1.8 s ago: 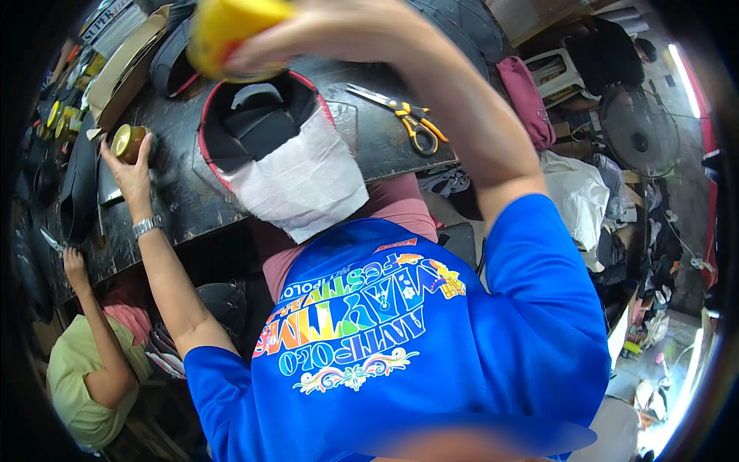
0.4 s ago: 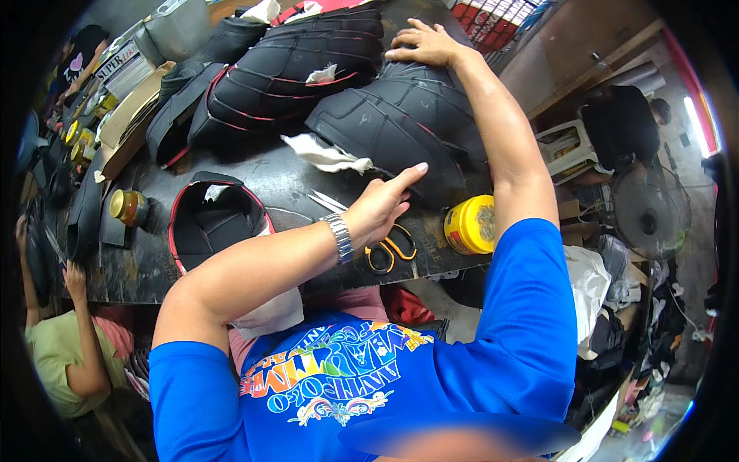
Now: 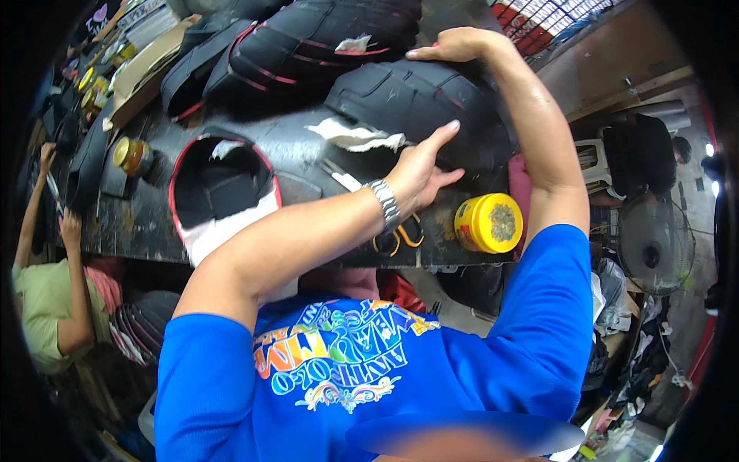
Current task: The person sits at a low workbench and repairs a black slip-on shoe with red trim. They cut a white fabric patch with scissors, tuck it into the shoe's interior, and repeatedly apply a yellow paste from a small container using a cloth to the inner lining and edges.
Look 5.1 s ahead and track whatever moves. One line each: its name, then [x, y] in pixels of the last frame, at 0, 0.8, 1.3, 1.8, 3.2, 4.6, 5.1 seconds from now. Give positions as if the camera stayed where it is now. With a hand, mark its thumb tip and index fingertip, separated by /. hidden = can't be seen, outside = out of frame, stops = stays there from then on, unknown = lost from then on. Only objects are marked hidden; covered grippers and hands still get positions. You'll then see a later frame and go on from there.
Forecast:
yellow plastic paste tub: [479, 224] [479, 224] hidden hidden [477, 207] [334, 161] [332, 160]
round yellow tub lid: [499, 223] [499, 223] hidden hidden [499, 206] [320, 165] [323, 171]
scissors with yellow and black handles: [390, 225] [390, 225] [390, 225] [390, 225] [382, 209] [445, 197] [445, 197]
nested stack of black shoe uppers: [413, 110] outside [173, 73] [161, 84] [144, 107] stops
left hand: [457, 124]/[457, 132] outside [213, 75]/[226, 79] [192, 161]/[194, 144] [368, 193]/[379, 183] [363, 194]/[362, 126] [356, 183]/[355, 127]
right hand: [407, 59]/[440, 61] outside [171, 54]/[175, 22] [159, 38]/[159, 13] [475, 190]/[512, 156] [334, 159]/[338, 141] [330, 161]/[341, 136]

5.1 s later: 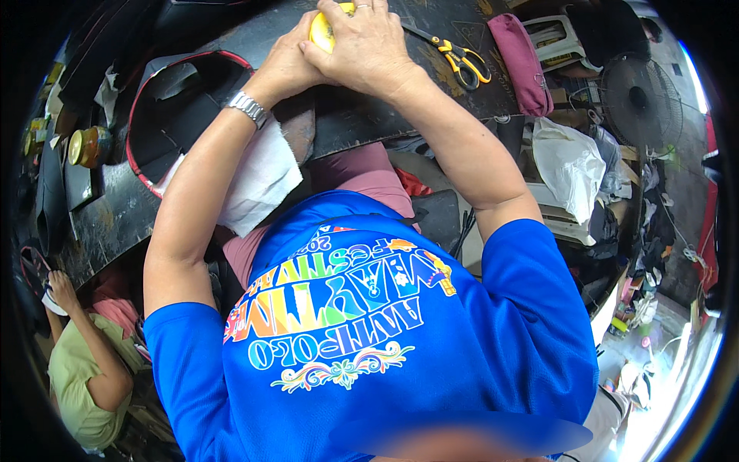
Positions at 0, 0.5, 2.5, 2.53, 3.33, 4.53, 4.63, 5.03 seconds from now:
yellow plastic paste tub: [322, 35] [325, 46] [335, 60] stops
round yellow tub lid: [330, 23] [331, 42] [372, 62] stops
black shoe upper with red trim and white fabric: [202, 133] [202, 133] [208, 137] [207, 135] [216, 134] [221, 126] stops
left hand: [344, 64]/[327, 14] [354, 63]/[343, 15] [223, 131]/[216, 86] [225, 132]/[218, 86] [250, 82]/[237, 74] [253, 68]/[247, 65] stops
right hand: [315, 42]/[321, 15] [316, 53]/[317, 15] [362, 17]/[380, 28] [369, 15]/[384, 22] [260, 88]/[265, 36] [277, 98]/[268, 73] [278, 101]/[271, 73] [276, 106]/[273, 71]

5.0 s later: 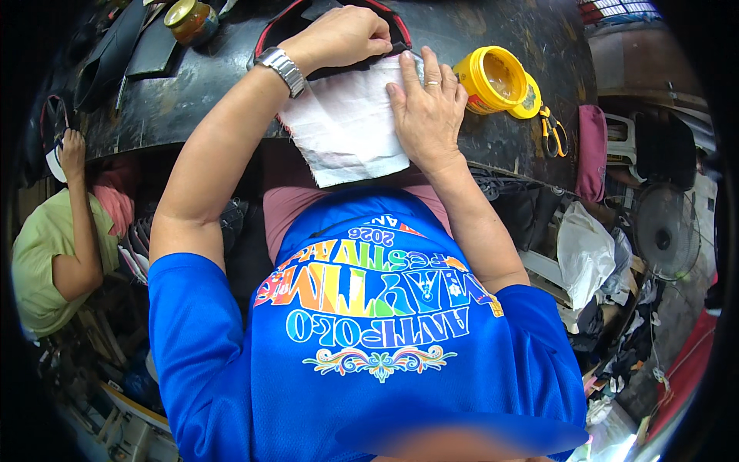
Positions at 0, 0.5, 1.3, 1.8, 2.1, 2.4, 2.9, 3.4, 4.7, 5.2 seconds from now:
black shoe upper with red trim and white fabric: [341, 76] [340, 78] [358, 63] [359, 63] [357, 61] [355, 61] [356, 60] [349, 65] [568, 53] [585, 47]
left hand: [386, 47]/[379, 40] [384, 40]/[374, 37] [309, 84]/[302, 56] [326, 88]/[315, 69] [312, 69]/[306, 65] [307, 67]/[305, 64] [311, 75]/[306, 69] [314, 95]/[309, 72] [318, 94]/[320, 78] [321, 96]/[321, 83]
right hand: [389, 88]/[404, 56] [391, 83]/[380, 61] [516, 79]/[530, 87] [343, 85]/[348, 41] [340, 95]/[339, 67] [316, 114]/[330, 74] [315, 123]/[313, 102] [415, 53]/outside [580, 59]/[613, 67] outside

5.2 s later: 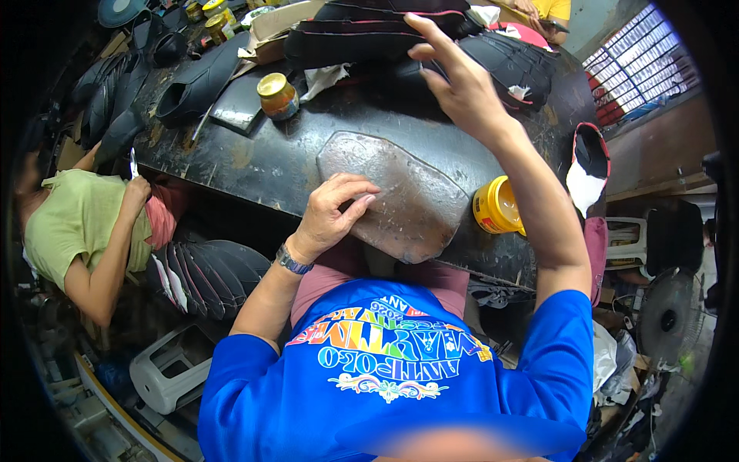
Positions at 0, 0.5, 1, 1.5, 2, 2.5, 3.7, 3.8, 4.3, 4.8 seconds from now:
round yellow tub lid: [522, 229] [522, 229] [522, 229] [522, 229] [522, 229] [522, 229] [522, 229] [522, 229] [535, 203] [508, 197]
nested stack of black shoe uppers: [369, 35] [369, 35] [369, 35] [373, 37] [369, 38] [321, 77] stops
left hand: [370, 200]/[372, 190] [334, 199]/[338, 190] [344, 127]/[341, 103] [361, 80]/[340, 30] [354, 85]/[334, 37] [338, 80]/[311, 42] [383, 194]/[362, 156] [383, 194]/[369, 154] [384, 178]/[390, 145] [393, 203]/[403, 180]
right hand: [427, 73]/[414, 19] outside outside outside outside unknown

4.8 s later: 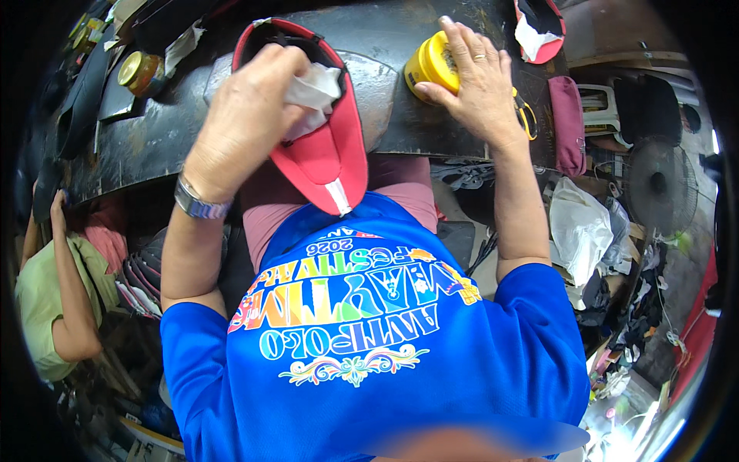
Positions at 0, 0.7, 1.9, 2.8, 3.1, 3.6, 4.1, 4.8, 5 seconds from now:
black shoe upper with red lining and white fabric: [306, 113] [313, 117] [334, 119] [325, 124] [332, 127] [333, 128] [341, 123] [314, 125] [316, 119]
left hand: [301, 106]/[303, 75] [291, 120]/[297, 82] [339, 113]/[350, 84] [306, 134]/[321, 113] [311, 139]/[327, 115] [320, 151]/[344, 120] [336, 137]/[353, 116] [285, 162]/[331, 136] [294, 149]/[326, 135]
right hand: [419, 82]/[445, 20] [357, 103]/[350, 36] [356, 124]/[350, 67] [368, 115]/[362, 63] [379, 109]/[382, 67] [393, 120]/[399, 85] [393, 114]/[406, 68] [373, 73]/[355, 35] [374, 67]/[353, 34]

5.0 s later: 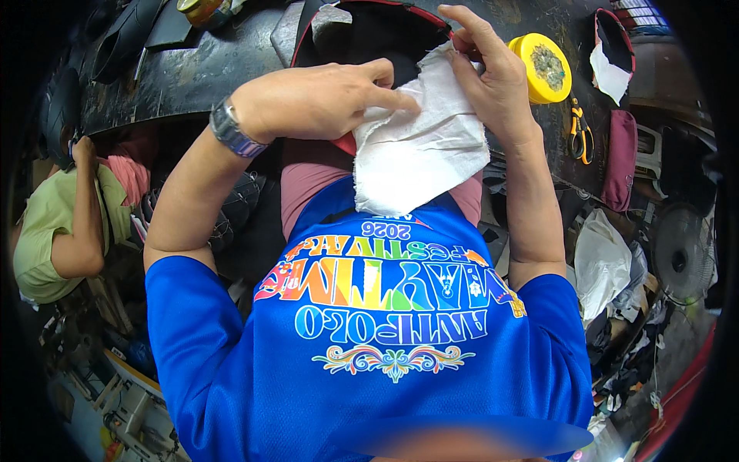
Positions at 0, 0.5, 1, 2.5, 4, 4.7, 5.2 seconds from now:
scissors with yellow and black handles: [578, 119] [578, 119] [578, 119] [578, 119] [471, 144] [446, 130] [578, 130]
black shoe upper with red lining and white fabric: [390, 87] [381, 98] [367, 95] [331, 85] [389, 83] [384, 75] [396, 67]
left hand: [360, 111]/[396, 105] [312, 130]/[321, 120] [322, 123]/[327, 109] [326, 137]/[326, 114] [378, 103]/[375, 98] [380, 67]/[377, 62] [401, 57]/[412, 38]
right hand: [459, 51]/[448, 12] [451, 58]/[444, 20] [432, 61]/[405, 25] [593, 124]/[605, 108] [486, 185]/[488, 141] [471, 178]/[467, 125] [564, 164]/[592, 137]

